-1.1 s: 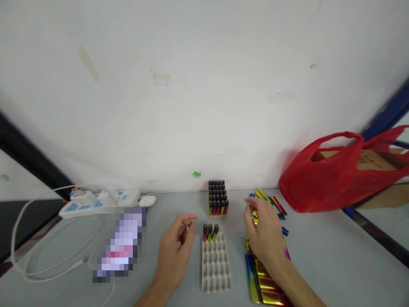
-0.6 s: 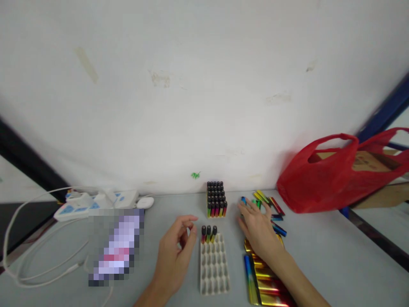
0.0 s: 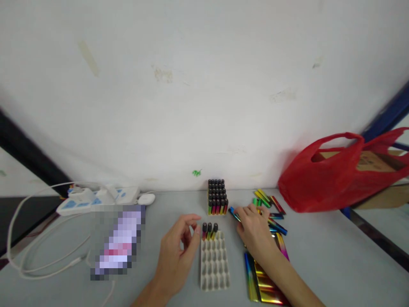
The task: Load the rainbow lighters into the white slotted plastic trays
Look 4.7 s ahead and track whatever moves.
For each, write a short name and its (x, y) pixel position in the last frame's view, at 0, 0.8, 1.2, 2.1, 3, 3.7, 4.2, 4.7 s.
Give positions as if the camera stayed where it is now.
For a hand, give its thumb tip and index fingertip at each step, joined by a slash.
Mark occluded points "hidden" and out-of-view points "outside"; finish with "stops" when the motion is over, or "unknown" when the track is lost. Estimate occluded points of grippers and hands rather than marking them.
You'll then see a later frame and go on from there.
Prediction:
blue-gold lighter: (235, 215) (241, 213) (233, 225) (229, 235) (229, 235) (230, 233) (230, 233) (230, 229)
left hand: (198, 227)/(200, 222) (213, 237)/(206, 214) (214, 237)/(211, 217) (212, 237)/(211, 219) stops
right hand: (243, 219)/(234, 216) (234, 213)/(235, 220) (230, 210)/(234, 237) (225, 223)/(232, 248) (225, 223)/(233, 248) (227, 219)/(233, 247) (226, 224)/(233, 248) (229, 215)/(222, 234)

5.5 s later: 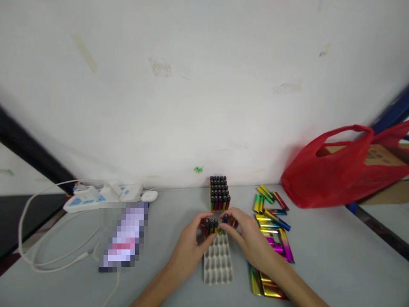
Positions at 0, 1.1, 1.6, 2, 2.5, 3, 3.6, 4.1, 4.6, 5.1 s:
green-gold lighter: (257, 203) hidden (255, 198) (246, 200) (243, 202) (251, 192) (249, 194) (248, 203) (234, 227) (235, 225)
right hand: (222, 224)/(221, 223) (251, 207)/(245, 209) (253, 209)/(251, 202) (249, 209)/(246, 211) (253, 209)/(245, 208) (250, 196)/(252, 189) (252, 194)/(246, 196) (250, 194)/(245, 211) (229, 213)/(238, 240) (229, 215)/(238, 239)

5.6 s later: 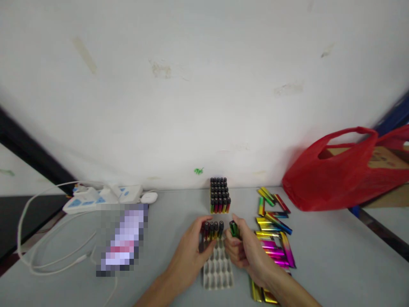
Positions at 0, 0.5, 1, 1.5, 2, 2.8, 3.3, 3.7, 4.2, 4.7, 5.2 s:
green-gold lighter: (235, 229) (235, 229) (235, 229) (236, 230) (234, 223) (226, 224) (226, 226) (225, 228) stops
green-gold lighter: (261, 206) (261, 206) (261, 206) (261, 206) (261, 206) (261, 206) (261, 206) (261, 206) (261, 206) (247, 208) (243, 207)
right hand: (230, 215)/(237, 243) (231, 215)/(239, 242) (230, 217)/(239, 243) (231, 218)/(239, 243) (233, 210)/(230, 231) (225, 222)/(225, 221) (225, 226)/(224, 224) (223, 235)/(221, 225) (260, 203)/(257, 204) (251, 209)/(245, 205) (242, 208)/(241, 207)

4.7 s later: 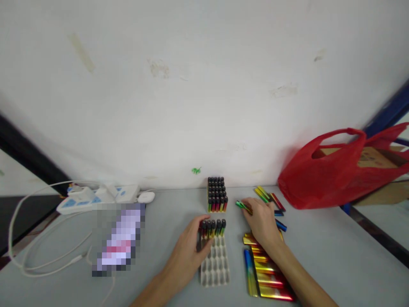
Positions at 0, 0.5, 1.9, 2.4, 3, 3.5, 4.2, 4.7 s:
blue-gold lighter: (218, 228) (218, 228) (220, 217) (220, 214) stops
green-gold lighter: (222, 228) (222, 228) (225, 217) (224, 214) stops
green-gold lighter: (243, 206) (240, 206) (241, 218) (231, 231) stops
white slotted plastic tray: (215, 258) (215, 258) (216, 243) stops
left hand: (210, 239)/(211, 218) (210, 239)/(211, 219) (208, 242)/(206, 212) stops
right hand: (248, 207)/(242, 204) (239, 207)/(238, 206) (237, 205)/(242, 230) (227, 219)/(233, 244) (225, 222)/(231, 245) (226, 217)/(232, 245) stops

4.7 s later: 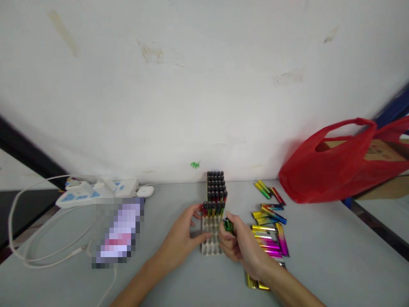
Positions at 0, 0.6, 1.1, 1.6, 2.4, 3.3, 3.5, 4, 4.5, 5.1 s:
green-gold lighter: (229, 226) (217, 231) (208, 225) (200, 215) (206, 212) stops
magenta-gold lighter: hidden hidden hidden (235, 237) (235, 237) (238, 241) (238, 234) (223, 227) (217, 233) (216, 238)
left hand: (209, 233)/(205, 207) (210, 233)/(205, 226) (209, 225)/(207, 230) (203, 219)/(204, 217) (202, 222)/(201, 213) (201, 224)/(198, 214) (201, 228)/(203, 224) (213, 228)/(213, 251) (215, 233)/(214, 241) (218, 241)/(219, 242)
right hand: (224, 213)/(231, 238) (218, 221)/(214, 223) (220, 218)/(214, 222) (235, 210)/(229, 215) (234, 211)/(228, 217) (237, 249)/(238, 240) (235, 241)/(238, 234) (220, 231)/(224, 229) (219, 241)/(219, 230) (219, 234)/(211, 244)

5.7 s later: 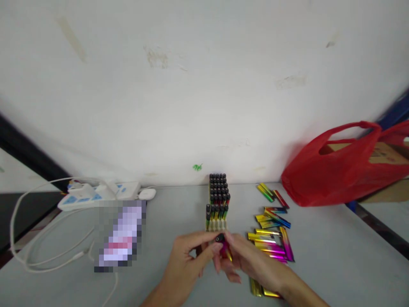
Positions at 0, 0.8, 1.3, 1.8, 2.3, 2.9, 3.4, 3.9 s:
magenta-gold lighter: (224, 246) (228, 242) (229, 243) (228, 242) (227, 241) (227, 243) (227, 242) (235, 228)
left hand: (222, 242)/(228, 237) (226, 243)/(230, 248) (226, 242)/(231, 247) (224, 241)/(231, 250) (223, 240)/(225, 258) (224, 242)/(230, 251) (224, 241)/(229, 245) (209, 226)/(215, 221)
right hand: (226, 230)/(218, 261) (224, 225)/(230, 258) (225, 226)/(230, 257) (224, 226)/(231, 254) (224, 223)/(231, 256) (223, 228)/(231, 259) (224, 227)/(230, 257) (234, 213)/(226, 233)

